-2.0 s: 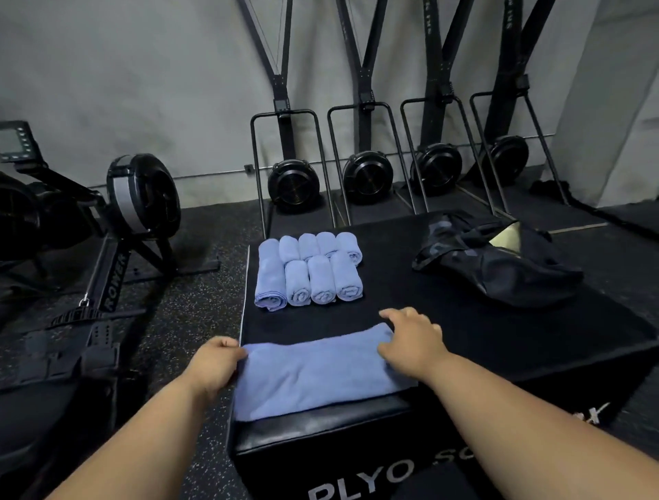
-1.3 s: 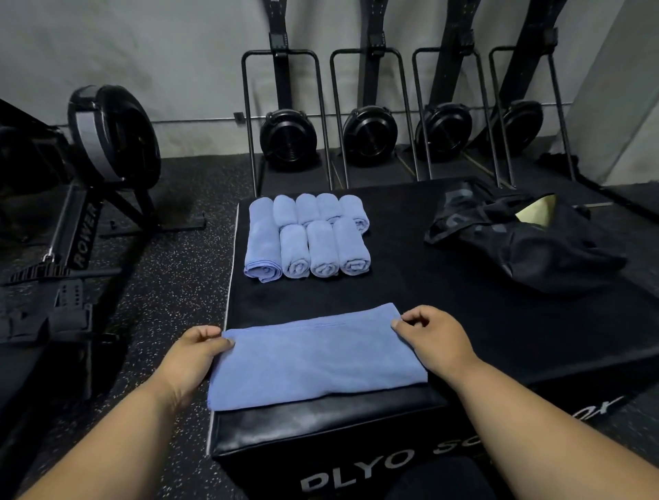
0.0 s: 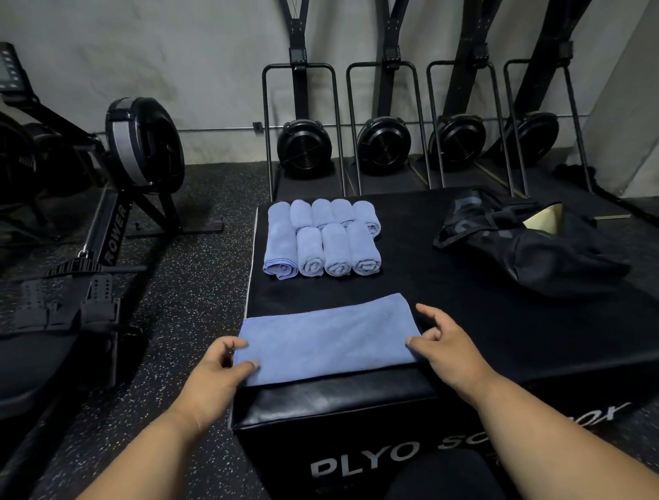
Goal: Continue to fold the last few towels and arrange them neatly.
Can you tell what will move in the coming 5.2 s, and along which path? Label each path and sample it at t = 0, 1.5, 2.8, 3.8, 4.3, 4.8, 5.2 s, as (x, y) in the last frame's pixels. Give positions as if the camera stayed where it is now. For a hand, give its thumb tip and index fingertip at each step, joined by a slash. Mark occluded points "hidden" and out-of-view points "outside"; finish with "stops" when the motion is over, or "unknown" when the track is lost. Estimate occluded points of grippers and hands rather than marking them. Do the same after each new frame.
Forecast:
light blue towel: (325, 341) (323, 368) (364, 379) (368, 352) (356, 322) (362, 346) (360, 351)
left hand: (257, 364)/(250, 348) (229, 403)/(236, 372) (305, 423)/(308, 376) (347, 347)/(337, 350) (328, 339)/(324, 336) (318, 416)/(327, 402) (322, 399)/(324, 405)
right hand: (408, 340)/(415, 304) (356, 405)/(358, 359) (344, 423)/(357, 437) (390, 346)/(408, 353) (383, 338)/(379, 332) (381, 422)/(390, 414) (386, 405)/(387, 410)

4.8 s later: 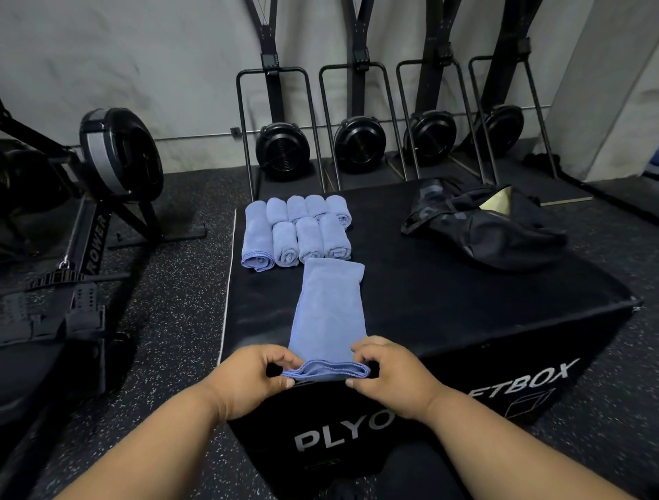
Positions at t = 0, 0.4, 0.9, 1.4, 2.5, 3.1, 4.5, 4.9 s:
light blue towel: (329, 320) (329, 325) (330, 323) (331, 323) (325, 322) (320, 326) (313, 335) (307, 342)
left hand: (293, 383)/(300, 371) (297, 370)/(298, 374) (296, 362)/(289, 377) (301, 391)/(309, 379) (304, 350)/(293, 352) (299, 356)/(300, 360) (296, 355)/(301, 346) (294, 339)/(281, 356)
right hand: (349, 383)/(356, 376) (352, 368)/(356, 375) (353, 360)/(363, 376) (353, 363)/(368, 369) (352, 344)/(348, 342) (340, 364)/(343, 352) (339, 334)/(347, 342) (339, 340)/(346, 348)

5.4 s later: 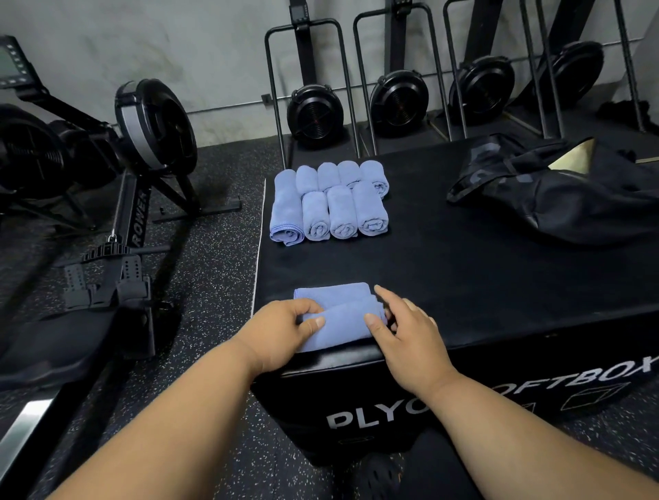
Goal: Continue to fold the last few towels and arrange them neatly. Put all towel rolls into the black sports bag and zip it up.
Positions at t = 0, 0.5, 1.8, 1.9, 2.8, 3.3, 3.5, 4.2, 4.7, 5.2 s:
light blue towel: (338, 318) (343, 307) (340, 339) (345, 340) (415, 217) (396, 201) stops
black sports bag: (558, 191) (558, 191) (558, 191) (558, 191) (558, 191) (558, 191) (558, 191) (558, 191) (552, 188) (538, 198)
left hand: (322, 319)/(323, 320) (335, 322)/(328, 300) (331, 327)/(334, 307) (335, 327)/(340, 307) (339, 262)/(337, 257) (340, 264)/(335, 262) stops
right hand: (371, 314)/(371, 291) (375, 300)/(379, 319) (380, 337)/(369, 339) (384, 339)/(379, 342) (430, 236)/(434, 225) (411, 208)/(411, 210) (405, 205)/(406, 210) (472, 204)/(508, 175) (503, 209)/(516, 196) (496, 223)/(494, 216)

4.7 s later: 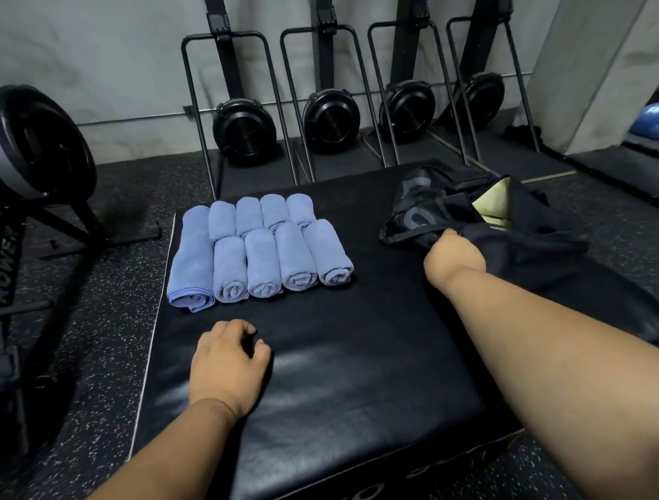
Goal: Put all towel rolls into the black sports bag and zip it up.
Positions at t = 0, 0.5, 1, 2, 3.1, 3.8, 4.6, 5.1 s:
black sports bag: (484, 227) (473, 239) (485, 286) (455, 350) (309, 383) (321, 369) (310, 392) (306, 407)
left hand: (260, 342)/(254, 334) (261, 343)/(254, 336) (272, 351)/(264, 338) (356, 356)/(332, 371) (156, 444)/(122, 480) (271, 408)/(273, 337) (234, 444)/(247, 454) outside/(233, 451)
right hand: (441, 255)/(452, 239) (436, 274)/(433, 265) (528, 362)/(534, 365) (583, 438)/(591, 450) (416, 427)/(420, 432) (374, 397)/(360, 333) (380, 430)/(344, 353) (383, 415)/(378, 417)

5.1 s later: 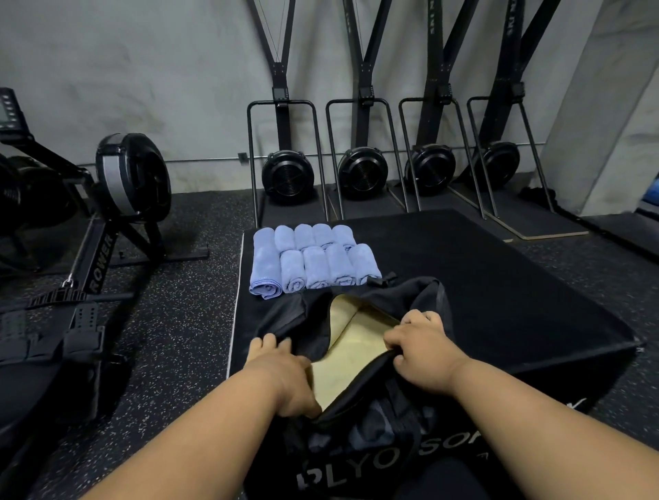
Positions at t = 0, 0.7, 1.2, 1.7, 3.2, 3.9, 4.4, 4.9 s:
black sports bag: (350, 361) (365, 364) (361, 349) (349, 340) (353, 332) (347, 335) (351, 352) (351, 352)
light blue towel with darker hem: (266, 272) (266, 272) (266, 272) (266, 272) (269, 267) (261, 279) (330, 278) (354, 307)
left hand: (318, 410)/(304, 375) (321, 375)/(319, 338) (297, 311)/(290, 316) (293, 314)/(281, 313) (273, 274)/(260, 287) (256, 286)/(252, 288) (305, 283)/(311, 278) (336, 301)/(349, 283)
right hand: (406, 357)/(403, 358) (412, 374)/(415, 339) (416, 352)/(393, 292) (406, 342)/(389, 292) (388, 296)/(387, 301) (378, 301)/(374, 305) (346, 284)/(354, 238) (355, 308)/(355, 314)

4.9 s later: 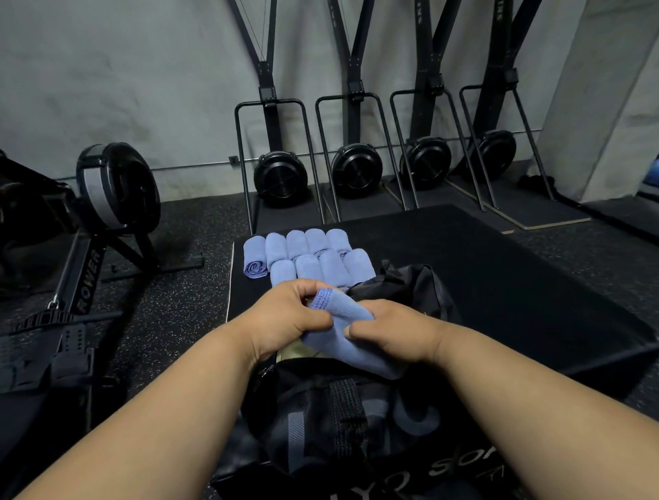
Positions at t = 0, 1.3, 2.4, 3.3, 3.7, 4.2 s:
black sports bag: (350, 387) (344, 365) (333, 370) (335, 379) (335, 371) (325, 359)
light blue towel with darker hem: (348, 332) (296, 338) (280, 340) stops
left hand: (328, 325)/(343, 301) (280, 307)/(271, 317) (274, 302)/(272, 304) (264, 323)/(265, 321) (256, 291)/(263, 298) (277, 282)/(266, 292)
right hand: (351, 332)/(350, 337) (304, 347)/(307, 351) (280, 352)/(294, 372) (322, 360)/(322, 372) (310, 335)/(332, 355) (345, 258)/(348, 269)

